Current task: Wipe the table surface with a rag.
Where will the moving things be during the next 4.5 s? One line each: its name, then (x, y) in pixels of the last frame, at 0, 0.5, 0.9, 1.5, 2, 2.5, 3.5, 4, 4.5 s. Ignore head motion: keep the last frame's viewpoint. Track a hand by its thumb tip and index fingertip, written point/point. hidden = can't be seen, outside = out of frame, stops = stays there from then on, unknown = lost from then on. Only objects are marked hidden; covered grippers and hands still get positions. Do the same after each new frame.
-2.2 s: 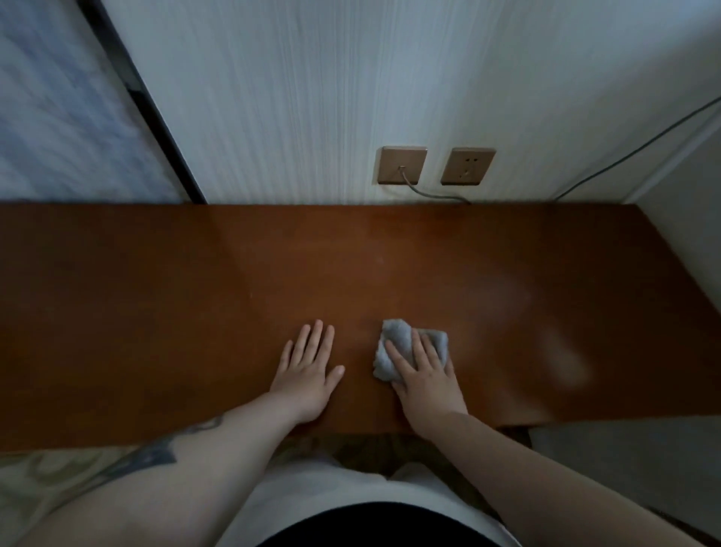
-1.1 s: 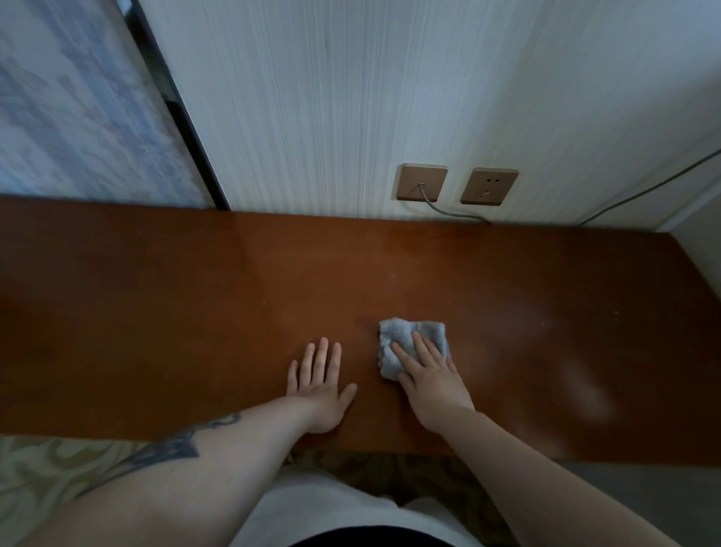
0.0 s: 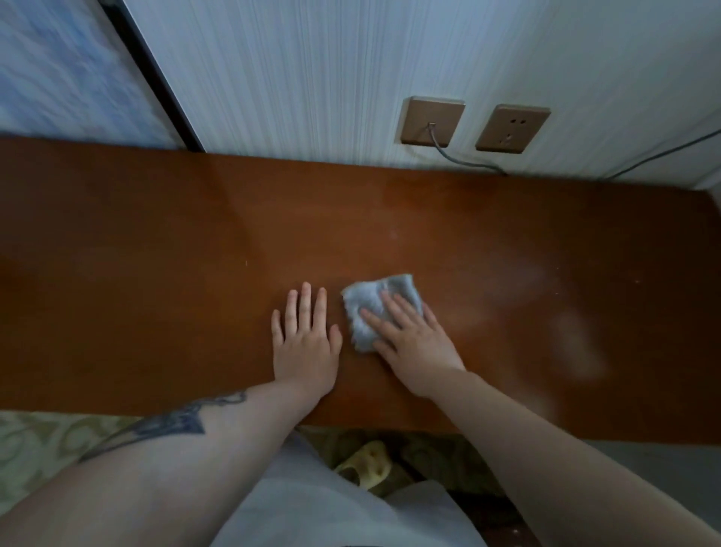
gray-blue rag: (380, 309) (411, 269) (441, 276) (418, 263) (390, 243) (410, 181) (402, 202) (390, 182) (420, 222)
left hand: (331, 319)/(317, 286) (332, 287)/(320, 253) (337, 277)/(325, 245) (335, 247)/(320, 219) stops
right hand: (374, 331)/(364, 298) (393, 292)/(399, 260) (424, 300)/(428, 269) (396, 284)/(393, 259) (387, 271)/(369, 245) (395, 198)/(393, 175) (383, 218)/(387, 191) (381, 200)/(374, 176) (398, 238)/(403, 210)

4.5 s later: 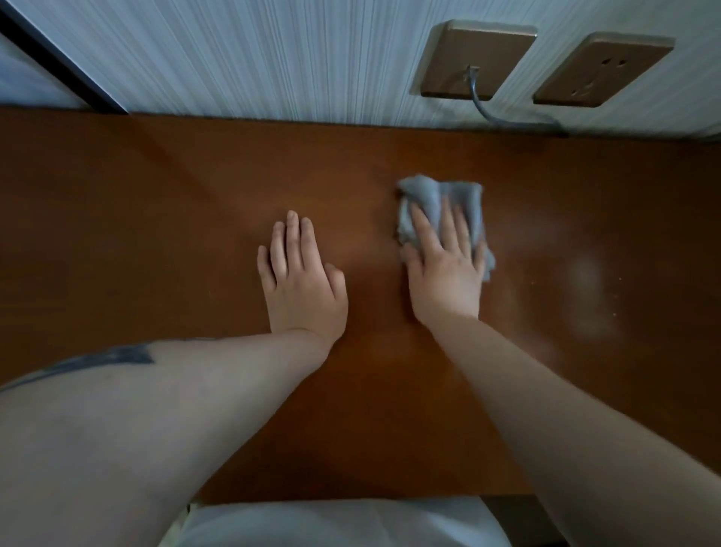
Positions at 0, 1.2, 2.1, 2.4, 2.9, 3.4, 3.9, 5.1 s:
gray-blue rag: (443, 221) (557, 401) (628, 439) (647, 406) (689, 452) (613, 434) (558, 396) (459, 308)
left hand: (323, 264)/(299, 221) (479, 380)/(499, 343) (521, 373)/(529, 335) (523, 371)/(529, 336) (522, 371)/(527, 336) (519, 371)/(526, 335) (534, 372)/(534, 335) (424, 311)/(407, 271)
right hand: (411, 243)/(419, 202) (520, 410)/(543, 373) (581, 437)/(611, 404) (609, 418)/(628, 381) (648, 448)/(682, 422) (568, 441)/(590, 402) (511, 421)/(521, 369) (421, 329)/(431, 285)

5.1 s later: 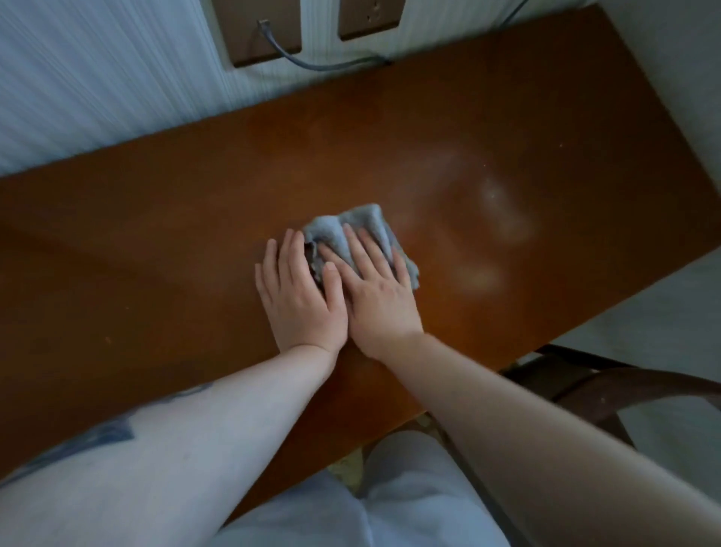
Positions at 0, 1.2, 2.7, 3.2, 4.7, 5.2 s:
gray-blue rag: (356, 247) (405, 184) (437, 289) (278, 335) (113, 337) (140, 402)
left hand: (324, 263)/(298, 235) (366, 205)/(346, 180) (302, 309)/(293, 265) (94, 375)/(36, 351) (12, 417)/outside (31, 416)/(5, 393)
right hand: (331, 281)/(323, 237) (380, 215)/(377, 171) (404, 304)/(410, 264) (264, 379)/(243, 338) (133, 374)/(81, 347) (149, 448)/(102, 415)

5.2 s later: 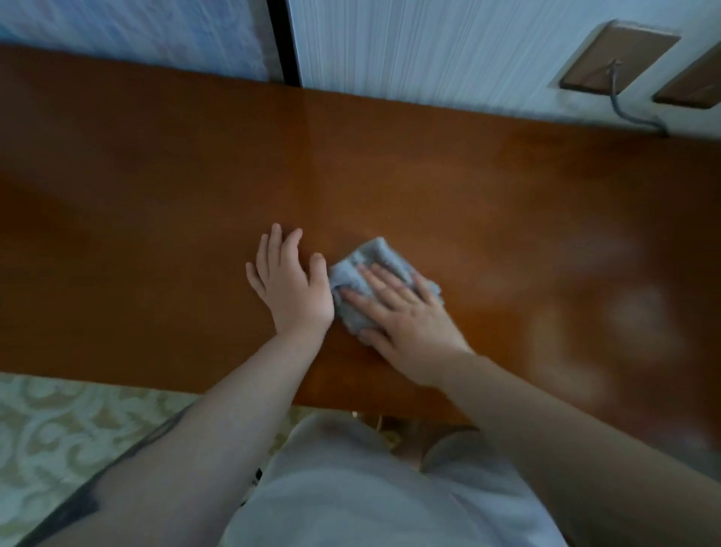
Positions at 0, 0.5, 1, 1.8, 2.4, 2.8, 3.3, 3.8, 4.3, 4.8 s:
gray-blue rag: (377, 284) (401, 285) (429, 321) (356, 241) (399, 325) (395, 341) (288, 336) (309, 312) (348, 304) (345, 294)
left hand: (309, 251)/(297, 228) (239, 266)/(235, 233) (236, 265)/(233, 234) (235, 266)/(236, 234) (233, 266)/(236, 233) (237, 266)/(238, 234) (244, 275)/(245, 239) (269, 295)/(289, 261) (282, 309)/(291, 265) (291, 289)/(316, 266)
right hand: (364, 321)/(349, 278) (374, 307)/(379, 265) (393, 325)/(421, 292) (326, 264)/(332, 224) (358, 331)/(383, 295) (356, 344)/(387, 312) (243, 352)/(268, 310) (272, 327)/(289, 286) (317, 311)/(339, 277) (342, 350)/(357, 293)

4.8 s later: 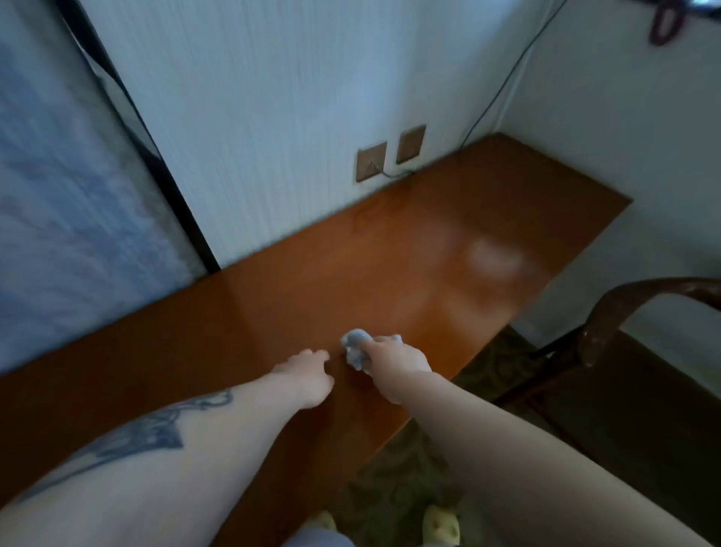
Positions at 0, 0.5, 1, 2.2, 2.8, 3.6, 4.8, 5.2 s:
gray-blue rag: (360, 348) (422, 254) (498, 222) (571, 239) (591, 243) (557, 248) (555, 216) (574, 213)
left hand: (330, 373)/(328, 353) (355, 259)/(352, 256) (433, 226)/(428, 230) (513, 219)/(507, 226) (542, 241)/(535, 247) (521, 229)/(511, 214) (514, 228)/(500, 217) (553, 210)/(541, 204)
right hand: (387, 376)/(364, 344) (451, 269)/(417, 251) (522, 244)/(495, 225) (591, 251)/(572, 238) (613, 251)/(586, 235) (542, 262)/(538, 242) (546, 228)/(539, 210) (568, 223)/(564, 207)

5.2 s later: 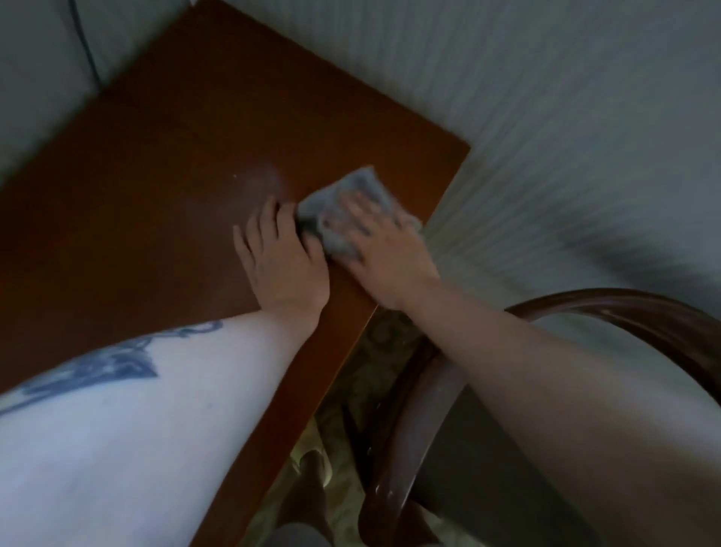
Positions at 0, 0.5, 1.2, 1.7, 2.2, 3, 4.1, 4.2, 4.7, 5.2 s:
gray-blue rag: (353, 212) (431, 182) (437, 167) (315, 259) (229, 223) (273, 208) (360, 171) (349, 151) (417, 164) (338, 220)
left hand: (301, 231)/(286, 205) (307, 231)/(287, 200) (303, 231)/(285, 198) (180, 252)/(149, 214) (181, 235)/(158, 215) (187, 237)/(164, 212) (276, 230)/(247, 204) stops
right hand: (342, 244)/(334, 199) (397, 199)/(417, 165) (409, 179)/(430, 148) (277, 292)/(280, 242) (216, 269)/(194, 232) (262, 241)/(247, 203) (333, 194)/(335, 149) (330, 180)/(322, 139) (389, 184)/(403, 147) (324, 250)/(317, 204)

